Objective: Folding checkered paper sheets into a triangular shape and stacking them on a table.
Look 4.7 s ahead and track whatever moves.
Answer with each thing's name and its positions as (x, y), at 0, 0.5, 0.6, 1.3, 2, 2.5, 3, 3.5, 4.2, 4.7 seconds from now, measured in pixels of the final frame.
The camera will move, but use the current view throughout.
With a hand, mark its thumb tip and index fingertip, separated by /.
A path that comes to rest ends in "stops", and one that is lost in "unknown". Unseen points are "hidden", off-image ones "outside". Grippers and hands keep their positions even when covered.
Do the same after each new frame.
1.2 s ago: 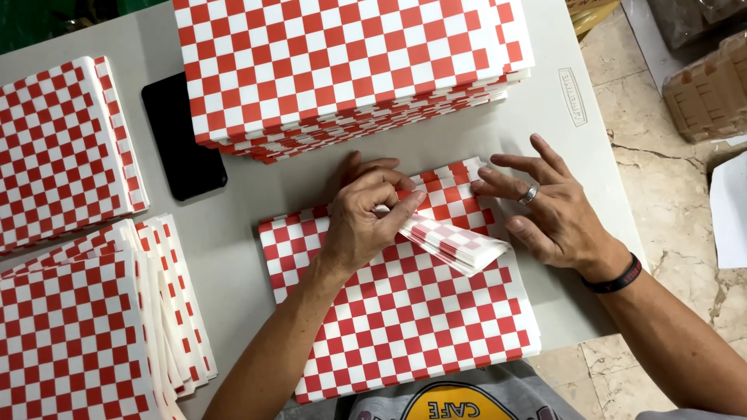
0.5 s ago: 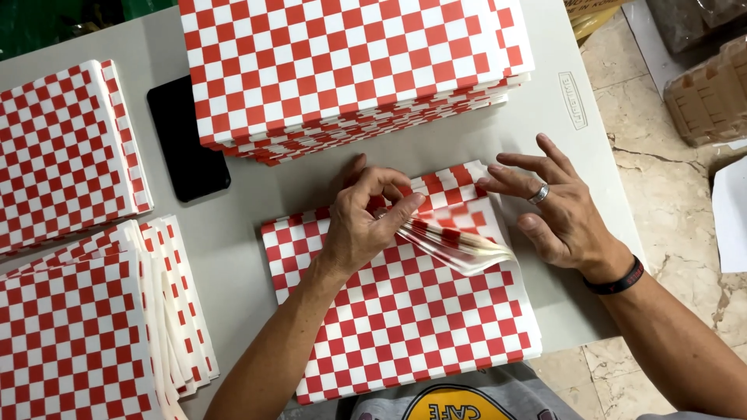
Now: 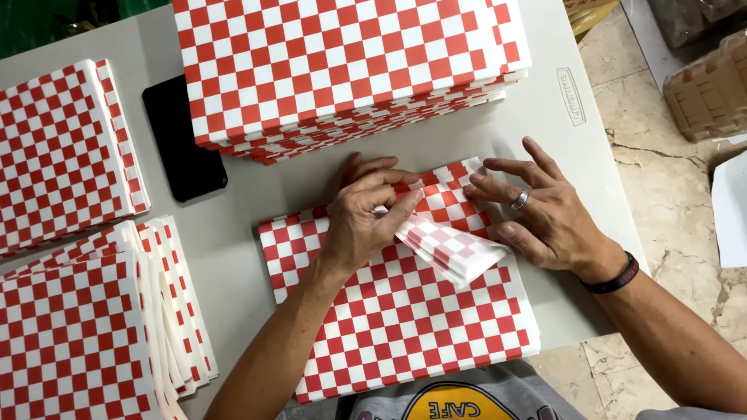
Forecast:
left hand: (418, 197)/(398, 222) (417, 202)/(396, 223) (419, 201)/(397, 222) (416, 198)/(394, 221) (416, 196)/(403, 205) (418, 197)/(394, 222) (415, 198)/(398, 219) (419, 198)/(394, 222) (418, 196)/(396, 223) (414, 195)/(400, 209)
right hand: (502, 224)/(477, 181) (518, 216)/(489, 169) (512, 216)/(486, 169) (522, 217)/(491, 166) (528, 220)/(494, 167) (505, 234)/(474, 184) (519, 218)/(488, 170) (503, 235)/(475, 191) (507, 225)/(479, 176) (522, 218)/(493, 168)

